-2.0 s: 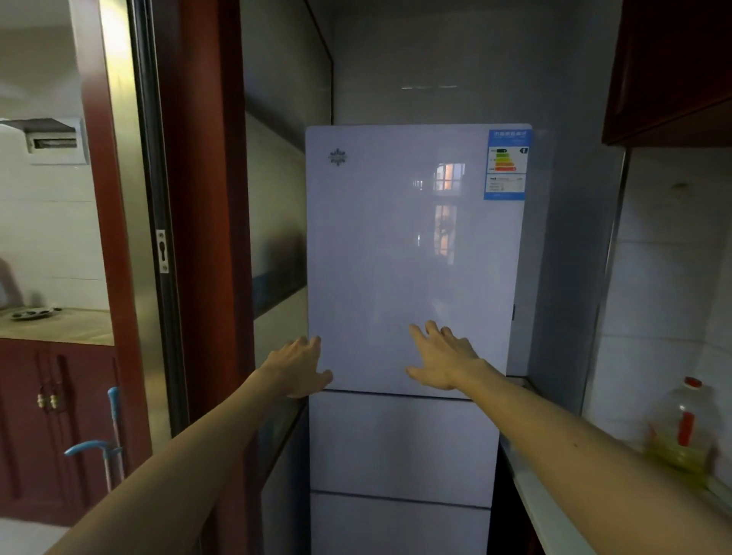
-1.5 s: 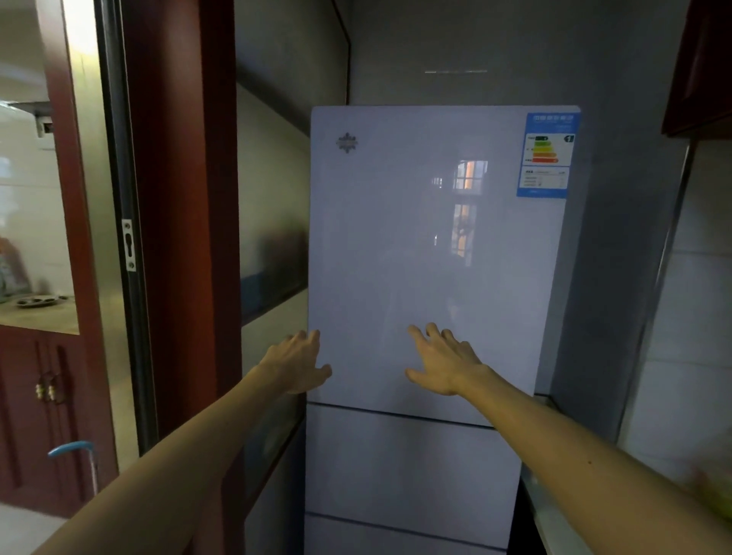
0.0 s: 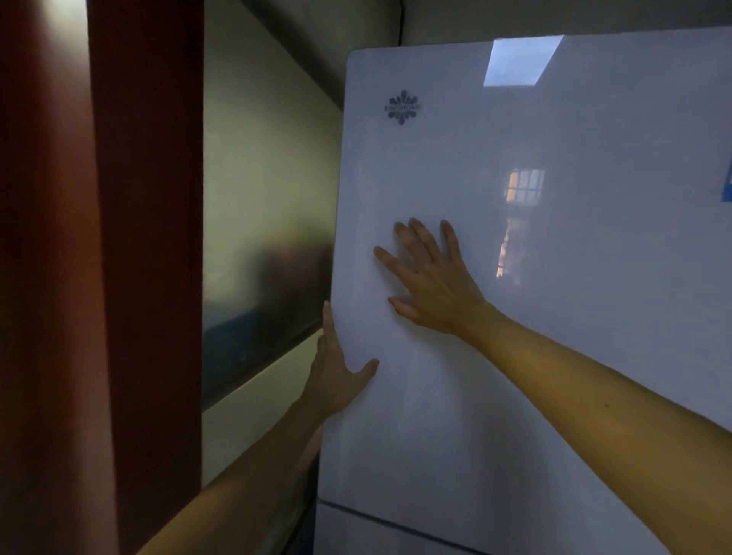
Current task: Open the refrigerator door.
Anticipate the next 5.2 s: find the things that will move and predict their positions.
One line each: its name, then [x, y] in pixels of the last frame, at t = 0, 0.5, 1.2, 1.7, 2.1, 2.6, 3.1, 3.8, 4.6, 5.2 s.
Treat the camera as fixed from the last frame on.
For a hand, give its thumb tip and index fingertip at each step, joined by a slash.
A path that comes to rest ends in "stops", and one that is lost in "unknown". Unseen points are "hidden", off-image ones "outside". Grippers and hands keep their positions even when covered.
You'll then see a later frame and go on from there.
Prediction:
white upper refrigerator door: [538, 298] [522, 291] [529, 290] [536, 299] [558, 317] [613, 364] [729, 411] outside hidden hidden
left hand: [386, 356]/[329, 301] [387, 356]/[327, 305] [381, 362]/[325, 314] [378, 377]/[317, 328] [377, 414]/[301, 359] [394, 530]/[305, 433] outside/[325, 491] unknown
right hand: [395, 299]/[385, 247] [386, 292]/[380, 244] [385, 293]/[379, 245] [385, 301]/[378, 249] [390, 321]/[382, 255] [416, 367]/[416, 271] [459, 419]/[597, 215] unknown

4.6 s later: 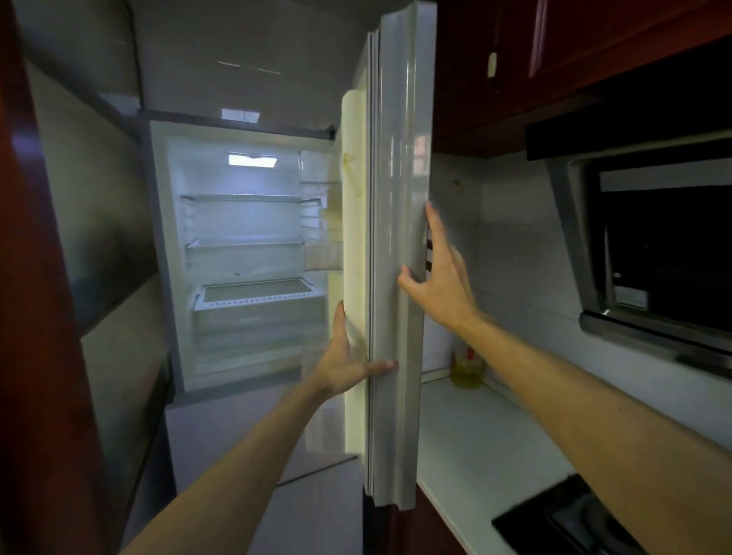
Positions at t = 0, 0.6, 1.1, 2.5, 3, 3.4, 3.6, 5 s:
white upper refrigerator door: [383, 257] [426, 268] [438, 263] [446, 259] stops
left hand: [406, 362]/[347, 299] [485, 363]/[433, 300] [517, 359]/[469, 300] [530, 350]/[496, 297] [503, 352]/[476, 307] [439, 356]/[418, 316] [420, 363]/[403, 321] outside
right hand: [401, 266]/[428, 200] [494, 279]/[485, 233] [524, 299]/[522, 248] [538, 311]/[537, 260] [541, 315]/[537, 261] [525, 322]/[527, 292] [500, 332]/[508, 299] outside

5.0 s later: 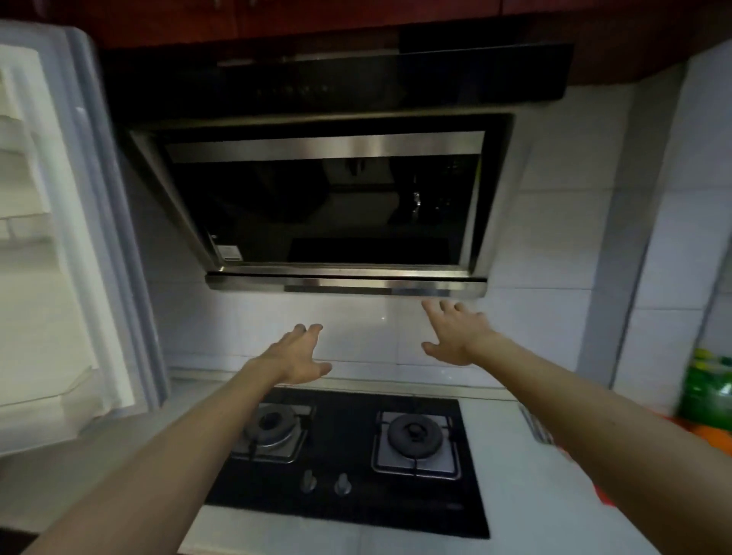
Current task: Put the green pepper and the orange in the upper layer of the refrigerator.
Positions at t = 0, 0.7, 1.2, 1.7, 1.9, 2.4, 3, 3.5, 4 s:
left hand: [332, 365]/[320, 324] [557, 398]/[535, 356] [681, 423]/[655, 381] [691, 410]/[670, 380] [682, 410]/[666, 383] [669, 425]/[652, 398] [668, 449]/[650, 427] [654, 452]/[629, 432] [644, 453]/[625, 434]
right hand: [420, 343]/[427, 302] [697, 392]/[710, 347] outside outside outside outside outside [731, 465]/[726, 439] [697, 457]/[693, 432]

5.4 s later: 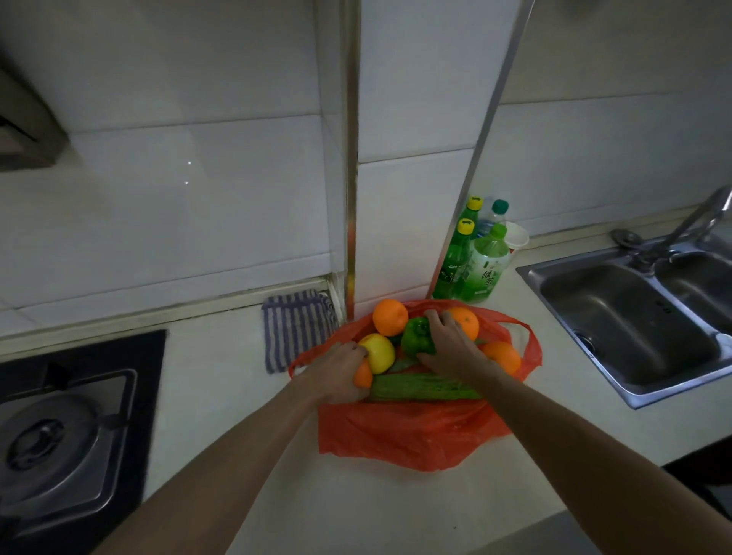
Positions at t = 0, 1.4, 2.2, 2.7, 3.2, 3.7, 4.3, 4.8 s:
green bell pepper: [419, 336] [117, 439] hidden hidden hidden hidden hidden hidden
orange: [356, 375] outside hidden hidden hidden hidden hidden hidden
left hand: [368, 390]/[364, 359] outside unknown
right hand: [418, 356]/[426, 311] [146, 479]/[87, 407] unknown

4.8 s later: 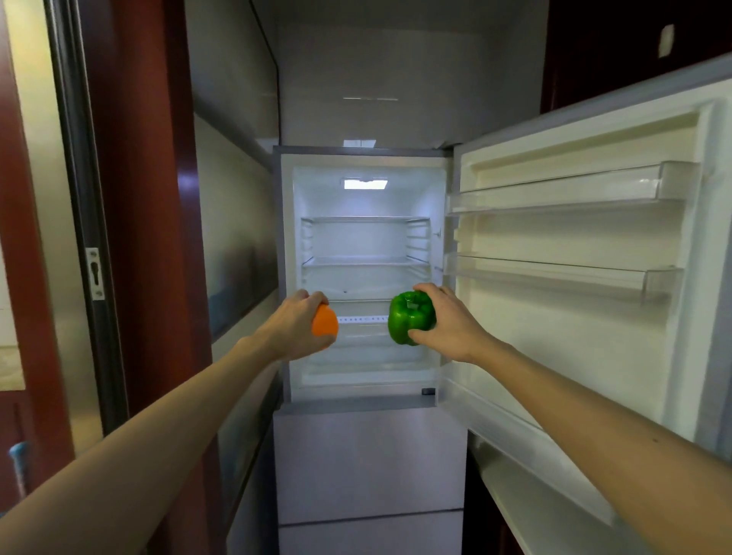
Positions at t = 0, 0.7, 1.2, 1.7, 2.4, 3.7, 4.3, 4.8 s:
green bell pepper: [411, 317] [399, 271] [387, 267] [374, 247] [363, 213] [360, 206] stops
orange: [321, 323] [343, 276] [345, 262] [335, 249] [341, 245] stops
left hand: [338, 335]/[329, 297] [351, 288]/[343, 261] [350, 273]/[342, 250] [342, 258]/[335, 238] [351, 252]/[344, 236] [352, 250]/[343, 238] [352, 251]/[341, 237] [350, 256]/[339, 236]
right hand: [409, 335]/[411, 287] [396, 284]/[398, 251] [383, 279]/[388, 249] [369, 259]/[376, 231] [359, 224]/[367, 199] [358, 214]/[367, 199] [357, 213]/[369, 197] [362, 214]/[376, 192]

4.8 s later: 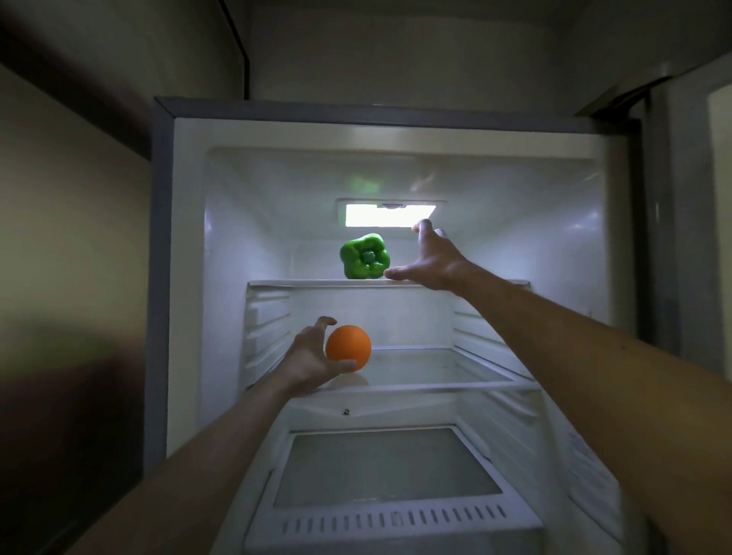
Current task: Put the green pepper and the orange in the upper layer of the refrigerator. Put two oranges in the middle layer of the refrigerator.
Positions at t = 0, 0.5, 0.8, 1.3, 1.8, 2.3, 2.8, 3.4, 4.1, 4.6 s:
left hand: [357, 364]/[334, 318] [358, 384]/[331, 335] [360, 402]/[330, 341] [388, 505]/[352, 409] outside outside unknown
right hand: [384, 273]/[412, 227] [399, 305]/[429, 250] [429, 348]/[450, 280] [469, 475]/[468, 365] outside/[478, 501] outside unknown

